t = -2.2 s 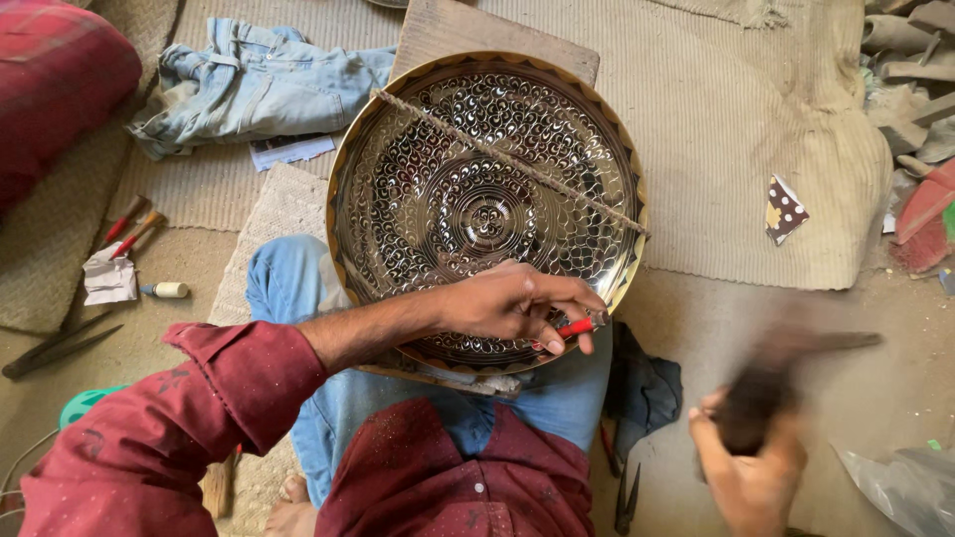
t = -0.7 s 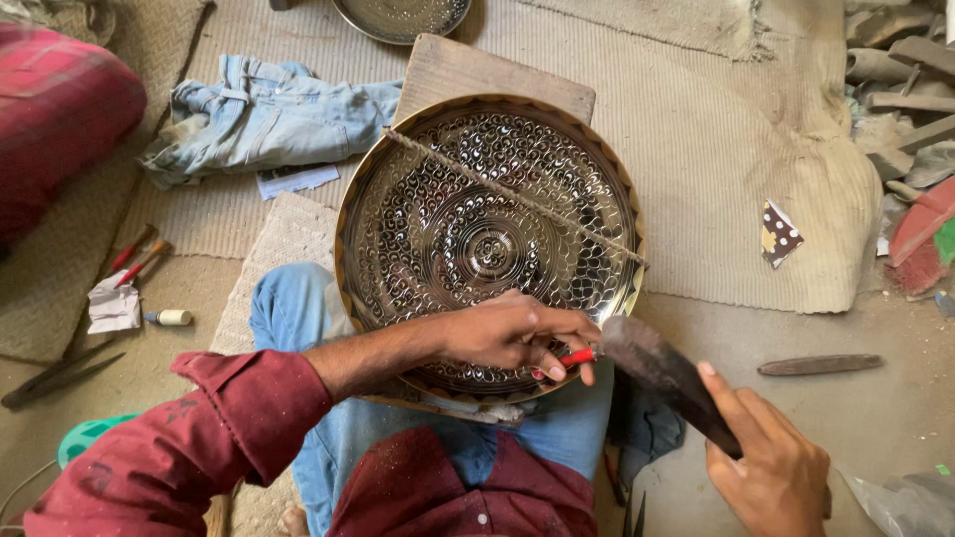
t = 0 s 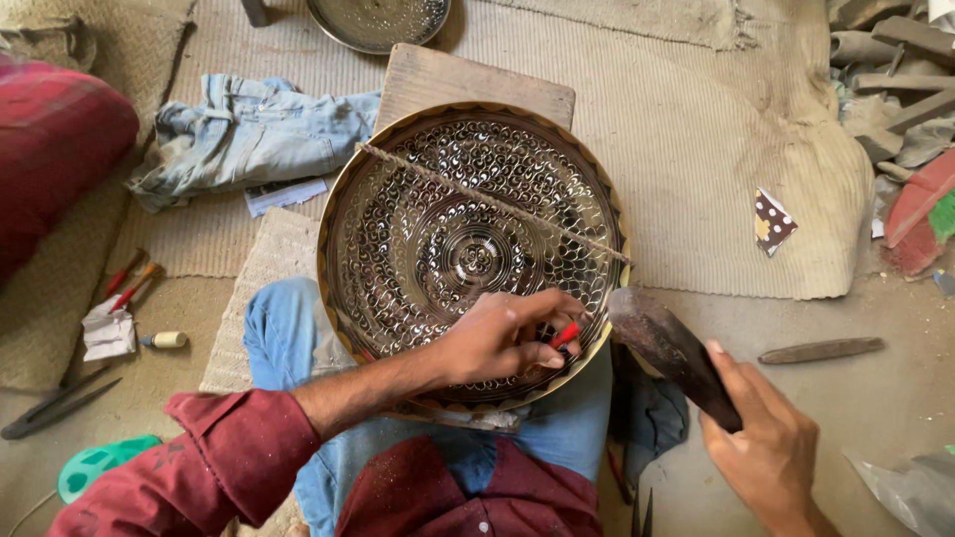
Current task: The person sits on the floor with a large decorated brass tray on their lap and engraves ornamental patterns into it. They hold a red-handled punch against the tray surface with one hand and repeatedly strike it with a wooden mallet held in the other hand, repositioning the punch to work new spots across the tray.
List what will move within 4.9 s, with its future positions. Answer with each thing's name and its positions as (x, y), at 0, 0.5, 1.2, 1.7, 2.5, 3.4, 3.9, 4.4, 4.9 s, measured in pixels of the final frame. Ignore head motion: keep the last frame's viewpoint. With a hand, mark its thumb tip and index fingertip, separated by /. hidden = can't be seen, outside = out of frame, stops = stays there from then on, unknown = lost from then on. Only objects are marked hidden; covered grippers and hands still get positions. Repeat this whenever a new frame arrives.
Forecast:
dark wooden mallet: (701, 382) (694, 362) (688, 367) (722, 346) (677, 357) (661, 349) (707, 330) (696, 362) (718, 329)
red-handled punch: (566, 336) (559, 340) (559, 342) (562, 342) (556, 322) (553, 332) (556, 332) (557, 330) (554, 319)
left hand: (564, 363)/(583, 310) (557, 366)/(576, 319) (555, 368)/(576, 319) (557, 367)/(580, 319) (556, 344)/(565, 298) (552, 355)/(567, 306) (552, 355)/(570, 306) (554, 352)/(569, 306) (551, 339)/(562, 293)
right hand: (708, 402)/(716, 340) (684, 390)/(707, 313) (707, 398)/(702, 322) (704, 396)/(743, 299) (694, 398)/(680, 314) (677, 379)/(661, 296) (680, 386)/(714, 280) (716, 394)/(684, 307) (691, 375)/(733, 287)

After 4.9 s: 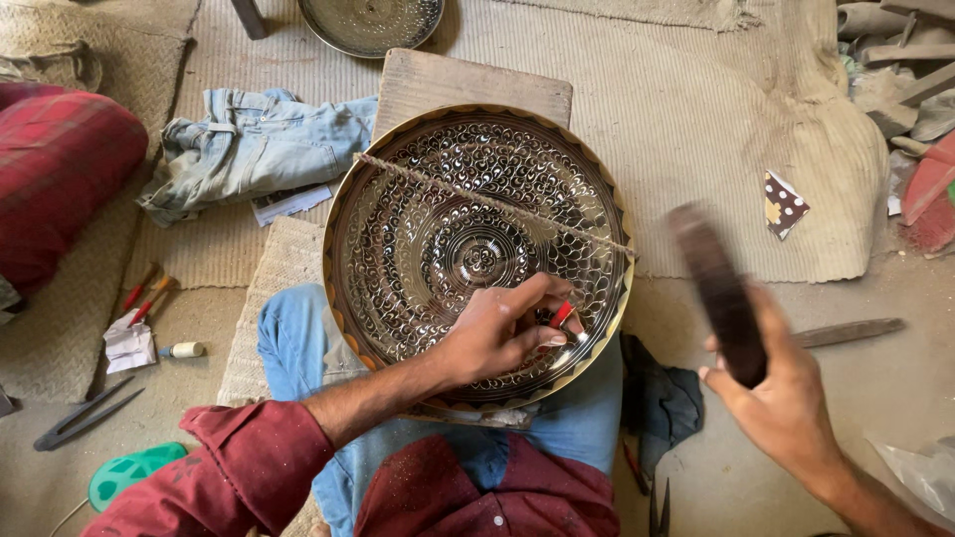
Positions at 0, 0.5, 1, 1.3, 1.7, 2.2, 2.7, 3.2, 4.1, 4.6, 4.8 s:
dark wooden mallet: (728, 318) (782, 295) (680, 311) (682, 318) (681, 332) (710, 309) (702, 309) (696, 312) (680, 326) (715, 305) (710, 312)
right hand: (703, 366)/(742, 274) (708, 337)/(771, 278) (675, 350)/(703, 260) (683, 361)/(687, 272) (700, 360)/(681, 275) (694, 363)/(724, 261) (699, 344)/(717, 272) (689, 340)/(706, 282) (698, 361)/(684, 280) (694, 360)/(729, 260) (699, 357)/(734, 264)

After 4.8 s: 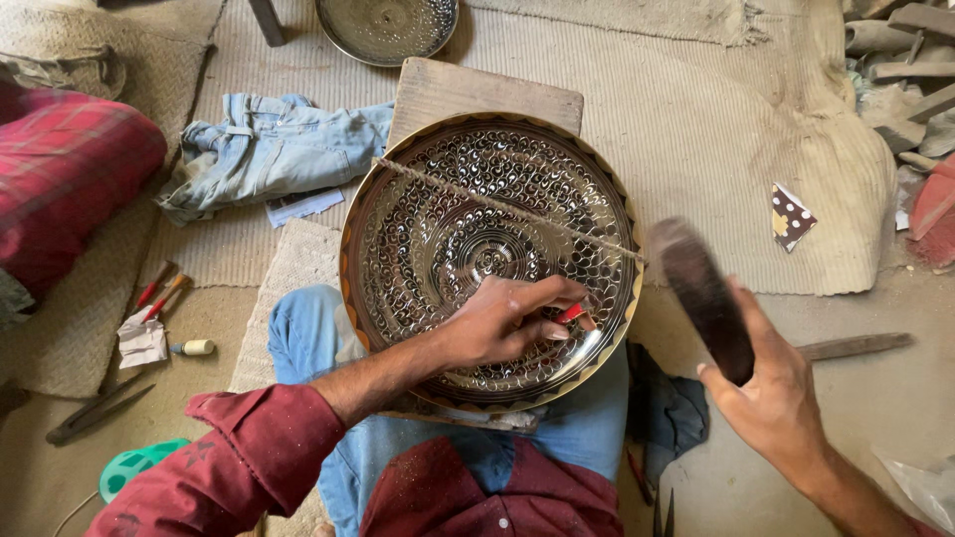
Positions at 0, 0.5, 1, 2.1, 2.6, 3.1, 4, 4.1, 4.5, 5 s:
dark wooden mallet: (716, 321) (723, 317) (820, 356) (716, 353) (701, 358) (724, 345) (820, 346) (718, 342) (706, 326) (686, 347)
left hand: (566, 334)/(584, 293) (565, 327)/(577, 285) (567, 337)/(591, 295) (568, 341)/(597, 302) (571, 341)/(600, 302) (571, 343)/(602, 301) (575, 336)/(600, 292) (573, 338)/(596, 300) (574, 337)/(601, 298) (576, 335)/(607, 295)
right hand: (705, 366)/(741, 273) (702, 353)/(744, 279) (717, 370)/(827, 332) (695, 393)/(740, 323) (704, 392)/(726, 323) (707, 389)/(753, 310) (706, 370)/(796, 323) (690, 363)/(724, 318) (679, 362)/(718, 302) (701, 373)/(708, 309)

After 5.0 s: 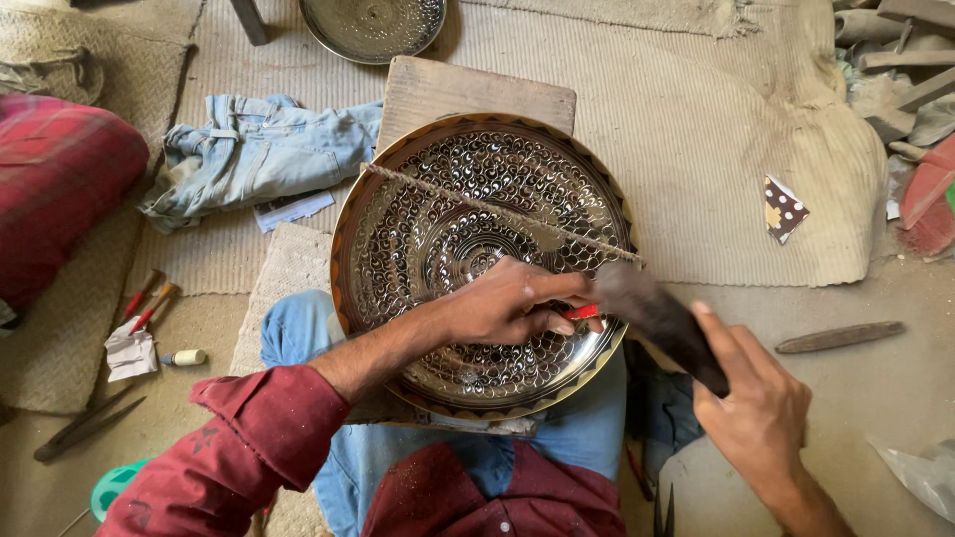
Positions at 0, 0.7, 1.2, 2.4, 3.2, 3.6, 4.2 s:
dark wooden mallet: (683, 343) (740, 330) (696, 348) (679, 371) (639, 318) (656, 294) (639, 298)
red-handled punch: (582, 312) (587, 310) (585, 309) (511, 292) (526, 306) stops
left hand: (574, 335)/(604, 294) (574, 334)/(606, 293) (576, 327)/(604, 288) (516, 313)/(514, 271) (528, 328)/(532, 285) (532, 324)/(532, 281) (535, 322)/(538, 281)
right hand: (699, 368)/(705, 305) (701, 379)/(755, 299) (714, 377)/(713, 310) (610, 385)/(647, 367) (665, 345)/(636, 280) (656, 340)/(666, 241) (666, 327)/(653, 247)

